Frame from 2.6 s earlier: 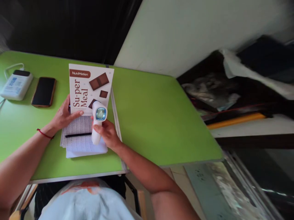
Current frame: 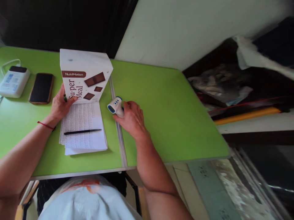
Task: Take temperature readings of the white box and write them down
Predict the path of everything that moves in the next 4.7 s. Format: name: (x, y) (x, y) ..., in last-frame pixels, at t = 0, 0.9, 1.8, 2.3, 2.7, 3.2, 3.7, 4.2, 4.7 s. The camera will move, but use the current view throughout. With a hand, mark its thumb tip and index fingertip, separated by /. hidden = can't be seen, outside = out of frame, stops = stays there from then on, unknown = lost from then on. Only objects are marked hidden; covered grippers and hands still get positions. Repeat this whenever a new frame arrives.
black pen: (83, 131) (117, 121) stops
right hand: (114, 115)/(118, 107) (100, 118)/(102, 119) (97, 119)/(99, 123) stops

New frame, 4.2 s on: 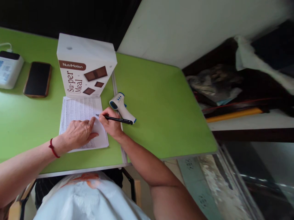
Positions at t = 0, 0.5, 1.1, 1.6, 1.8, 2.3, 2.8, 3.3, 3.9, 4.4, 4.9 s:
white Super Meal box: (86, 68) (86, 68) (86, 68) (86, 68) (86, 68) (86, 68) (86, 68) (86, 68) (86, 68) (86, 70) (88, 74)
black pen: (116, 119) (116, 119) (116, 119) (117, 119) (118, 119) (118, 119) (117, 119) (117, 119) (108, 126) (80, 130) (80, 134)
left hand: (95, 133)/(93, 119) (95, 133)/(93, 119) (95, 133)/(93, 118) (95, 133)/(93, 119) (95, 133)/(93, 121) (95, 133)/(93, 120) (95, 133)/(93, 121) (95, 133)/(93, 121) (82, 105)/(79, 107) (79, 92)/(69, 76) unknown
right hand: (100, 115)/(102, 118) (100, 115)/(102, 118) (100, 114)/(102, 119) (101, 115)/(102, 119) (102, 114)/(104, 118) (102, 114)/(105, 118) (101, 114)/(103, 118) (101, 114)/(103, 117) (105, 112)/(102, 113) (92, 131)/(89, 130) (114, 110)/(120, 101)

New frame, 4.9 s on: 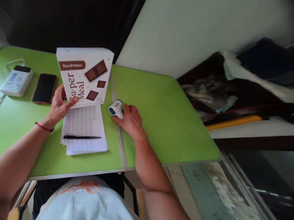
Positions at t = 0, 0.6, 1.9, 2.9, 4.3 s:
white Super Meal box: (90, 84) (92, 88) (94, 88) (94, 86) (91, 88)
white and blue infrared thermometer: (119, 112) (105, 121) (102, 121) stops
right hand: (113, 116)/(119, 108) (99, 122)/(99, 124) (95, 121)/(96, 121) stops

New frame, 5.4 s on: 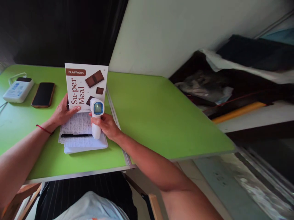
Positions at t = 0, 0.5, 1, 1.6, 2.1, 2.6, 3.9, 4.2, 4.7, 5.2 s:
white Super Meal box: (86, 88) (86, 89) (86, 87) (80, 84) (81, 86) (81, 87) (83, 89) stops
white and blue infrared thermometer: (97, 116) (96, 117) (98, 115) (111, 112) stops
black pen: (78, 136) (78, 136) (78, 136) (78, 136) (78, 136) (78, 136) (112, 115) stops
left hand: (82, 108)/(77, 98) (82, 108)/(77, 98) (81, 106)/(76, 97) (77, 102)/(72, 94) (77, 102)/(73, 94) (75, 104)/(72, 97) (96, 139)/(91, 126) stops
right hand: (90, 119)/(93, 121) (89, 119)/(90, 119) (90, 117)/(92, 118) (107, 118)/(110, 115) (106, 117)/(109, 115) (106, 117)/(110, 114) (98, 117)/(100, 117) (98, 118)/(100, 120) stops

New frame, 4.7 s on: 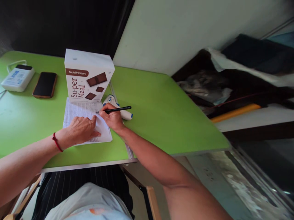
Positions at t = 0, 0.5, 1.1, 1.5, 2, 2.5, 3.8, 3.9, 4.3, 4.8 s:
black pen: (114, 110) (115, 109) (115, 109) (117, 107) (121, 109) (117, 110) stops

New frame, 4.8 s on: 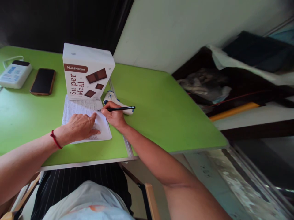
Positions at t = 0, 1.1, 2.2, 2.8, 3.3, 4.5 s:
white Super Meal box: (88, 74) hidden (87, 80) (87, 80) hidden (88, 80)
white and blue infrared thermometer: (117, 103) (113, 102) hidden (92, 109) (92, 109) (98, 107)
black pen: (117, 109) (110, 123) stops
right hand: (103, 109)/(105, 112) (112, 106)/(115, 99) unknown

